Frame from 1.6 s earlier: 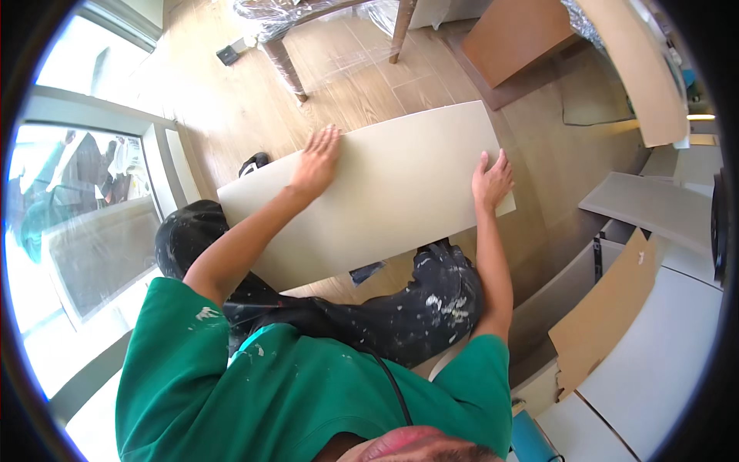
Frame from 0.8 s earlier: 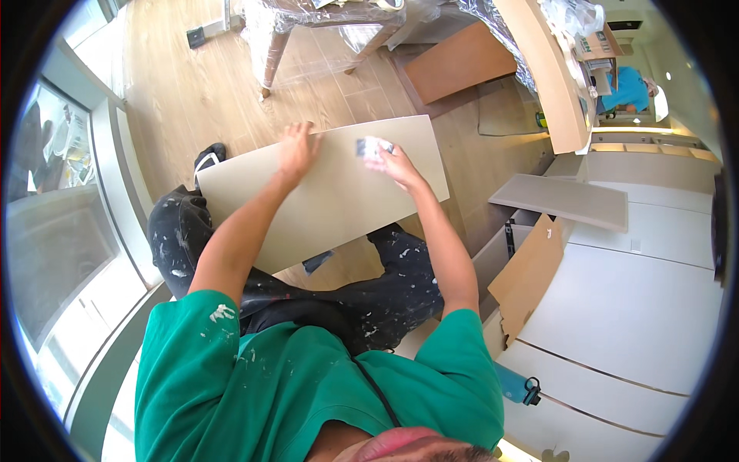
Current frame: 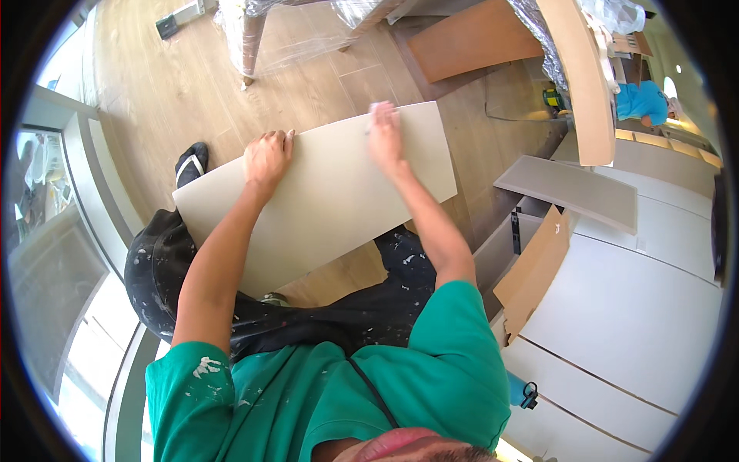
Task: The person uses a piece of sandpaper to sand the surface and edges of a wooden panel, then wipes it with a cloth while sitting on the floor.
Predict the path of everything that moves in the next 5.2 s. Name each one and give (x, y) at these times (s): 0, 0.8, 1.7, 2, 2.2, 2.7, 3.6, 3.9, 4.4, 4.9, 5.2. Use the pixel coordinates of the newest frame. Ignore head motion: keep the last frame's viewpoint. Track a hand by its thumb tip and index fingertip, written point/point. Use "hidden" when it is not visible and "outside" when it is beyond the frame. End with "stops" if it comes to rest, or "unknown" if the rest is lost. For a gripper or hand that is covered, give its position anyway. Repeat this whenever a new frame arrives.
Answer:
beige wooden panel: (323, 189) (325, 190) (324, 193) (322, 194) (319, 197) (314, 199) (315, 202) stops
folded gray sandpaper: (376, 115) (400, 110) (401, 112) (400, 111) (313, 131) (350, 122) (374, 114) (381, 114) (358, 115) (304, 129) (349, 118)
left hand: (291, 133)/(280, 146) (291, 132)/(282, 146) (291, 133)/(283, 146) (292, 130)/(284, 141) (290, 132)/(281, 145) (271, 126)/(269, 121) (227, 135)/(224, 146) stops
right hand: (375, 124)/(379, 104) (397, 119)/(402, 102) (402, 115)/(406, 96) (400, 119)/(404, 100) (328, 143)/(327, 119) (356, 133)/(356, 110) (363, 127)/(369, 104) (371, 130)/(378, 108) (358, 131)/(359, 108) (302, 145)/(302, 122) (344, 133)/(348, 109)

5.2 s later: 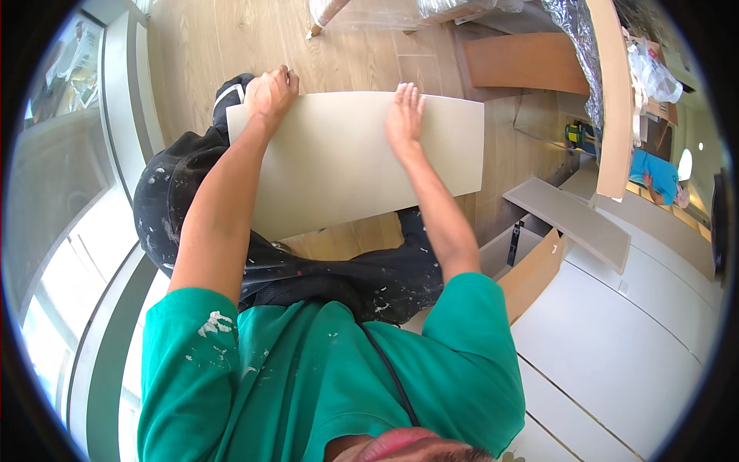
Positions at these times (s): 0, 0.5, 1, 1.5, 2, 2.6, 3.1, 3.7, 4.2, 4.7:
folded gray sandpaper: (403, 91) (344, 90) (401, 89) (354, 90) (313, 89) (338, 87) (499, 109) (394, 3) hidden hidden
left hand: (290, 73)/(282, 83) (284, 75)/(277, 85) (290, 71)/(282, 82) (286, 74)/(278, 85) (284, 71)/(275, 81) (277, 72)/(267, 83) (279, 72)/(268, 81) outside/(352, 9) unknown
right hand: (396, 103)/(404, 84) (340, 108)/(344, 83) (386, 103)/(394, 83) (359, 103)/(363, 82) (316, 108)/(314, 83) (339, 104)/(329, 86) (496, 114)/(500, 101) (385, 82)/(384, 74) (288, 128)/(305, 87) (494, 124)/(508, 135)

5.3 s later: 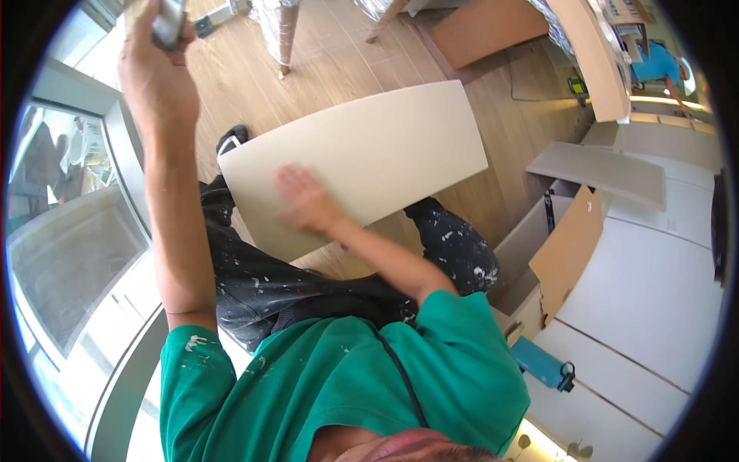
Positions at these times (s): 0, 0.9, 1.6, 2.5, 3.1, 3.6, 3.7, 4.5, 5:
beige wooden panel: (356, 165) (356, 165) (356, 165) (369, 158) (374, 185) (389, 192) (389, 191) (393, 184) (393, 184)
folded gray sandpaper: (170, 21) (146, 46) (407, 123) (400, 164) (410, 198) (471, 181) (490, 163) (437, 127) (505, 111)
left hand: (148, 10)/(165, 8) (114, 21)/(131, 16) (389, 102)/(381, 102) (304, 140)/(273, 137) (328, 162)/(299, 155) (336, 167)/(309, 158) (346, 162)/(320, 154) (350, 173)/(335, 159) (351, 174)/(335, 160)
right hand: (282, 213)/(279, 178) (310, 142)/(320, 111) (413, 119)/(399, 104) (412, 171)/(403, 170) (414, 200)/(410, 199) (480, 181)/(473, 177) (490, 165)/(488, 159) (457, 136)/(446, 121) (514, 127)/(506, 108)

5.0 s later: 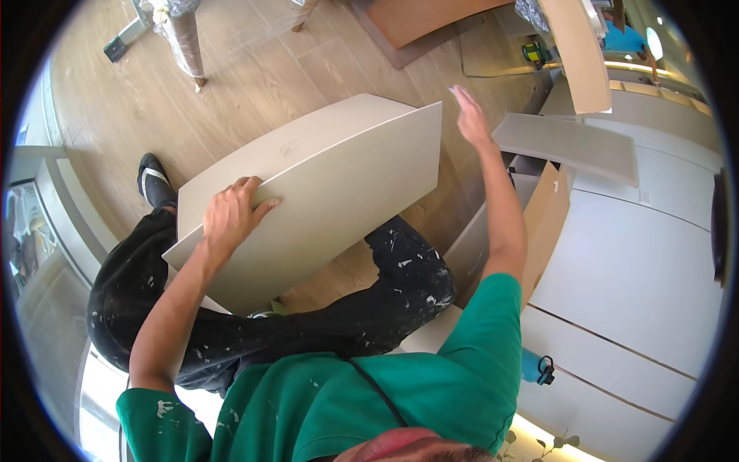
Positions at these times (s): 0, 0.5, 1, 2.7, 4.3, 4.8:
beige wooden panel: (323, 209) (320, 211) (320, 213) (295, 218) (295, 225) (301, 214)
folded gray sandpaper: (455, 92) (329, 145) (410, 117) (326, 136) (335, 138) (260, 172)
right hand: (467, 109)/(457, 89) (356, 149)/(345, 135) (403, 131)/(392, 120) (340, 162)/(325, 134) (333, 164)/(319, 142) (276, 188)/(262, 170)

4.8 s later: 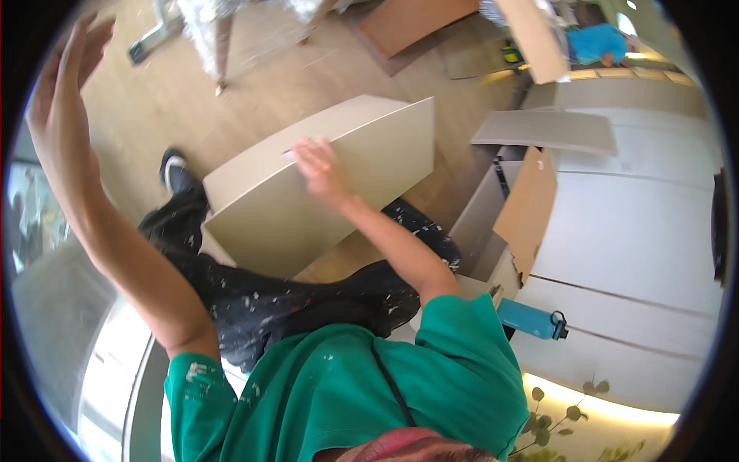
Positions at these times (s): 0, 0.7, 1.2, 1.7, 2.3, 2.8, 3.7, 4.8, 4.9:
beige wooden panel: (329, 188) (340, 174) (333, 187) stops
folded gray sandpaper: (293, 152) (392, 171) (384, 187) (370, 146) (378, 123) (364, 124) (367, 126) (372, 126) (326, 142)
left hand: (83, 34)/(95, 15) (301, 172)/(284, 150) (314, 164)/(285, 163) (318, 160)/(291, 159) (319, 162)/(293, 159) (318, 162)/(292, 161) (313, 181)/(293, 162) (313, 181)/(291, 160) (311, 179)/(290, 153)
right hand: (307, 167)/(296, 151) (396, 170)/(396, 163) (399, 177)/(394, 168) (365, 147)/(368, 146) (380, 129)/(381, 113) (371, 137)/(365, 120) (360, 145)/(355, 128) (367, 142)/(364, 124) (330, 157)/(323, 142)

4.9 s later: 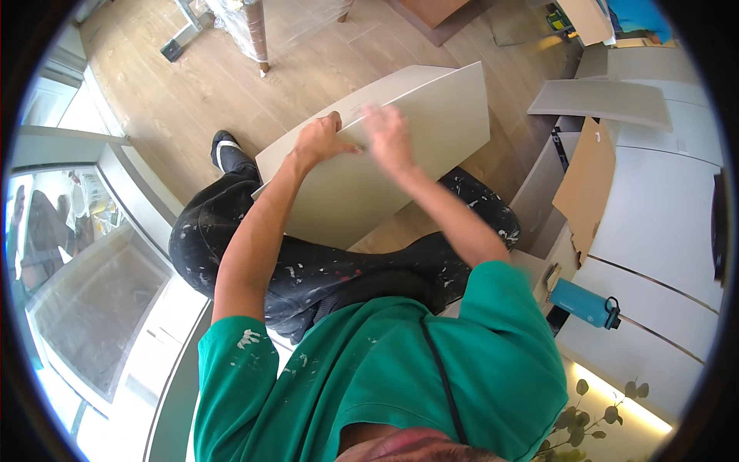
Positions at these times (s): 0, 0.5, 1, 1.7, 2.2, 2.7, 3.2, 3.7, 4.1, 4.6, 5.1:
beige wooden panel: (379, 162) (380, 159) (387, 158) (393, 157) (402, 155) (397, 157) (399, 157) (398, 153) (397, 150) (393, 156) (398, 153)
folded gray sandpaper: (369, 112) (338, 124) (367, 111) (460, 67) (477, 63) (445, 76) (499, 71) (420, 87) (411, 88) (462, 64) (459, 72)
right hand: (374, 127)/(366, 112) (361, 136)/(353, 123) (386, 117)/(377, 102) (470, 82)/(460, 63) (485, 75)/(479, 59) (464, 80)/(455, 69) (496, 70)/(491, 65) (433, 96)/(425, 83) (425, 90)/(418, 82) (468, 79)/(464, 67) (460, 86)/(453, 68)

